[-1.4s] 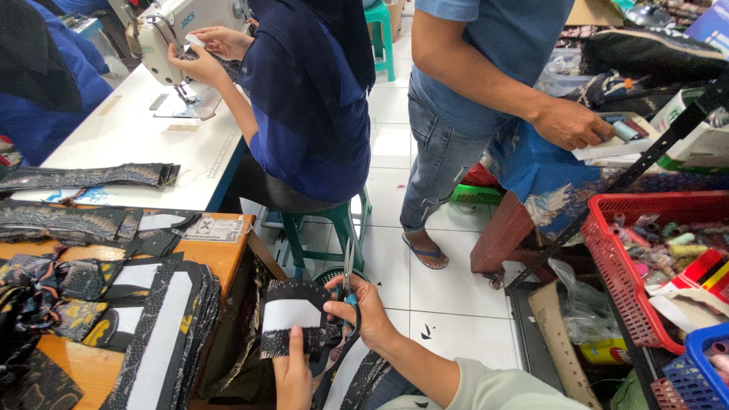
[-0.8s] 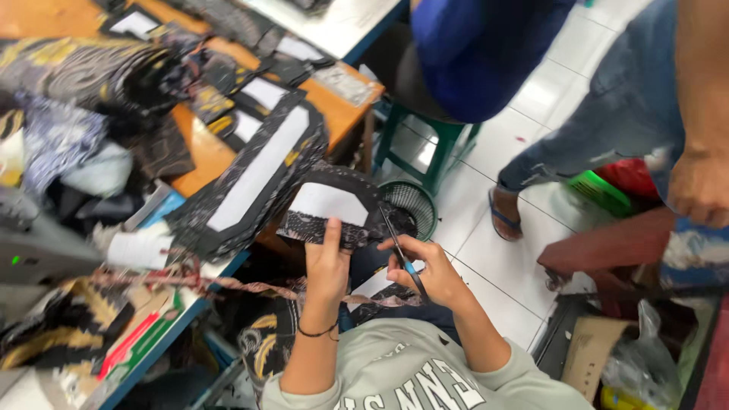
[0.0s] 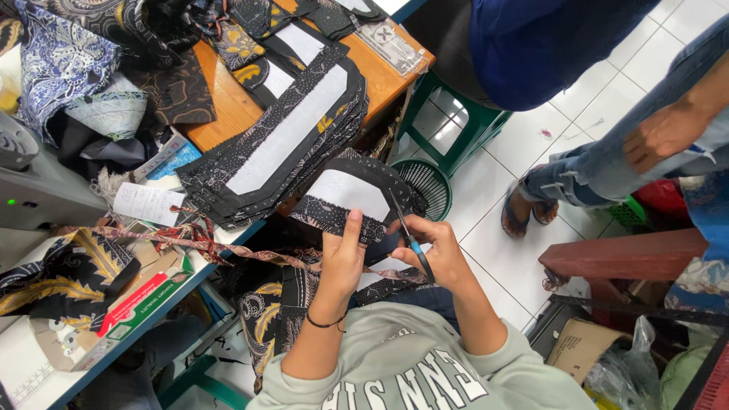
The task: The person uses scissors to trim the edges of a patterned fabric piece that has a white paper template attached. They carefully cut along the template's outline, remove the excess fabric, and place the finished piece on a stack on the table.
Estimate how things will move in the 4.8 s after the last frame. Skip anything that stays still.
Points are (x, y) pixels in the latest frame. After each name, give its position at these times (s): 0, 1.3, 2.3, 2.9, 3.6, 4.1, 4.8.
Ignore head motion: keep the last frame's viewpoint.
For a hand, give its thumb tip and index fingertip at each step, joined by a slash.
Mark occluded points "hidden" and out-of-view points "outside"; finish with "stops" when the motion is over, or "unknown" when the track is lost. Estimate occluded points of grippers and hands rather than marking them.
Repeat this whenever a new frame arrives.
left hand: (354, 213)/(364, 196) (351, 225)/(358, 204) (349, 226)/(356, 206) (353, 220)/(364, 206) (368, 222)/(373, 210) (350, 210)/(343, 188) (360, 213)/(360, 198)

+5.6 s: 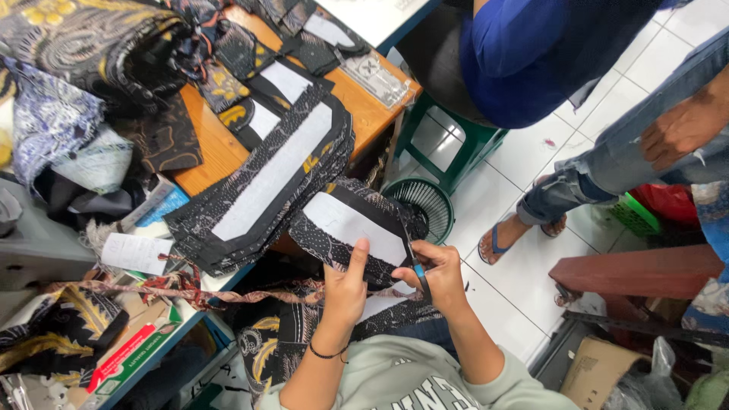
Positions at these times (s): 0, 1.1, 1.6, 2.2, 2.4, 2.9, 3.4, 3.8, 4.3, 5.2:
scissors with black and blue handles: (416, 264) (439, 254) (416, 255) (412, 261) (406, 265) (411, 271) (411, 270) (401, 273) (396, 278) (431, 278)
black batik fabric piece with white template: (353, 229) (352, 208) (95, 8) (142, 160) (209, 247) (312, 238) (320, 242) (316, 239) (306, 240) (306, 236)
left hand: (363, 244)/(363, 228) (353, 216)/(352, 198) (213, 88)/(205, 65) (214, 198)/(173, 163) (265, 287)/(257, 242) (313, 266)/(311, 238) (315, 263)/(320, 237) (317, 264)/(321, 241) (313, 265)/(321, 247) (330, 233)/(313, 209)
right hand: (391, 274)/(401, 257) (421, 253)/(421, 242) (399, 261)/(399, 251) (396, 270)/(397, 261) (388, 273)/(391, 265) (392, 276)/(390, 259) (395, 275)/(392, 256) (381, 280)/(380, 259) (376, 286)/(376, 256) (412, 288)/(406, 256)

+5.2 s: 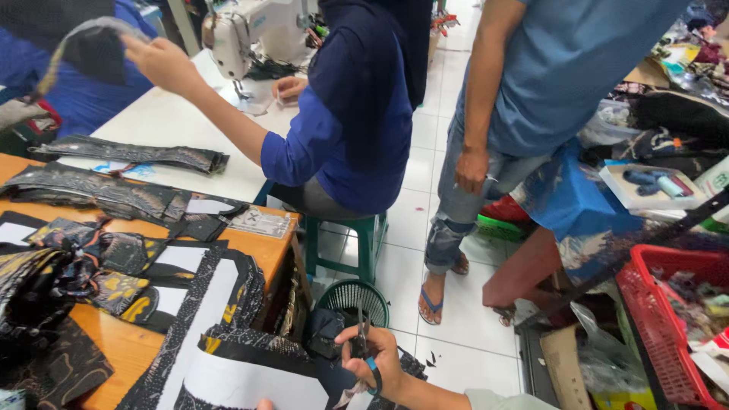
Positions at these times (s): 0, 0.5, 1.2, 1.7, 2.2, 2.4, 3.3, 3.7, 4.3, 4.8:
scissors with black and blue handles: (363, 347) (367, 360) (376, 360) (371, 363) (380, 362) (377, 366) (385, 362) (392, 375) (389, 373) (388, 354)
black batik fabric piece with white template: (253, 379) (267, 382) (263, 384) (266, 390) (279, 377) (279, 379) (273, 361) (280, 369) (285, 374) (290, 352)
left hand: (273, 363)/(252, 351) (262, 375)/(243, 361) (266, 379)/(248, 362) (272, 390)/(254, 372) (283, 399)/(268, 379) (286, 397)/(274, 374) (288, 380)/(274, 364) (296, 387)/(274, 366) (303, 394)/(292, 368) (306, 374)/(288, 353)
right hand: (349, 364)/(339, 343) (355, 375)/(346, 354) (365, 377)/(349, 349) (364, 384)/(349, 364) (375, 380)/(355, 357) (377, 387)/(352, 367) (376, 381)/(362, 352) (380, 404)/(359, 347) (367, 403)/(358, 349) (366, 380)/(359, 336)

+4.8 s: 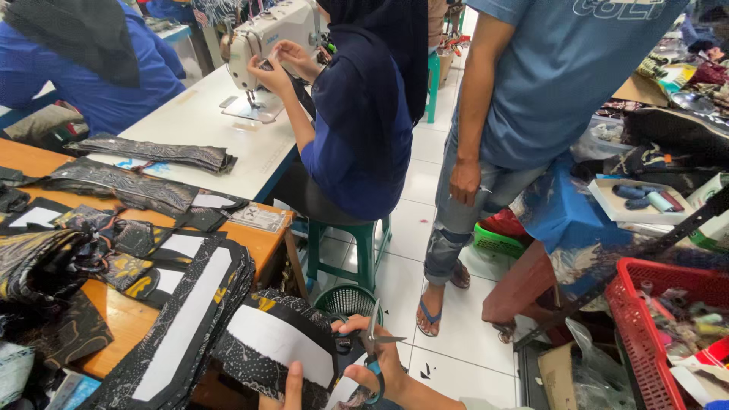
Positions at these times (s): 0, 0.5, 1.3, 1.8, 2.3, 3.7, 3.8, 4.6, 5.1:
scissors with black and blue handles: (371, 346) (375, 349) (390, 329) (372, 359) (369, 338) (362, 340) (361, 339) (347, 369) (337, 371)
black batik fabric piece with white template: (280, 343) (300, 343) (343, 367) (323, 371) (336, 357) (296, 336) (307, 341) (248, 340) (248, 342)
left hand: (296, 367)/(279, 347) (312, 368)/(307, 349) outside unknown
right hand: (348, 369)/(345, 328) (348, 370)/(354, 338) (367, 360)/(367, 339) (353, 378)/(355, 357) (347, 354)/(350, 337) (337, 353)/(344, 334) (337, 353)/(344, 334) (337, 398)/(332, 374) (324, 401)/(322, 375)

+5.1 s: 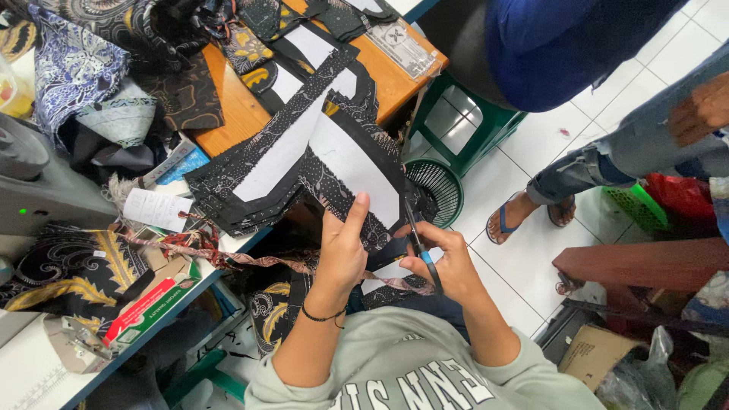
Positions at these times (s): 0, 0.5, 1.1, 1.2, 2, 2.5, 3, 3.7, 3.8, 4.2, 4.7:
scissors with black and blue handles: (419, 246) (434, 248) (437, 246) (437, 245) (435, 250) stops
black batik fabric piece with white template: (353, 173) (357, 177) (370, 183) (370, 183) (367, 184) (368, 184) (368, 184) (368, 189) (370, 189) (371, 191) (377, 193)
left hand: (361, 197)/(362, 174) (362, 203)/(365, 179) (379, 215)/(383, 194) (380, 216)/(384, 195) (376, 219)/(386, 203) (379, 220)/(387, 205) (380, 220)/(391, 208) (369, 206)/(366, 184) (372, 208)/(372, 188) (376, 210)/(378, 193) (386, 219)/(390, 205)
right hand: (396, 264)/(400, 240) (419, 274)/(412, 248) (420, 269)/(425, 249) (419, 269)/(425, 249) (417, 273)/(422, 247) (418, 276)/(425, 252) (414, 272)/(425, 249) (414, 274)/(427, 250) (415, 274)/(427, 247) (416, 275)/(431, 251) (416, 272)/(437, 252)

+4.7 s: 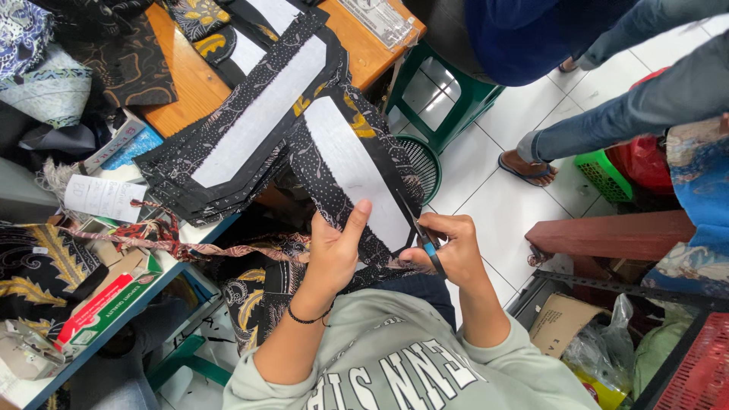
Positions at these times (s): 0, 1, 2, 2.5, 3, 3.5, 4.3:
black batik fabric piece with white template: (355, 175) (358, 161) (353, 160) (355, 164) (358, 169) (364, 170) (361, 178)
left hand: (366, 204)/(370, 188) (351, 185)/(349, 156) (362, 202)/(357, 173) (363, 203)/(359, 175) (368, 207)/(365, 181) (362, 187)/(365, 164) (371, 200)/(379, 190)
right hand: (399, 257)/(420, 235) (401, 259)/(416, 227) (398, 252)/(411, 220) (396, 249)/(414, 224) (396, 245)/(413, 219) (395, 245)/(415, 222) (394, 244)/(411, 216)

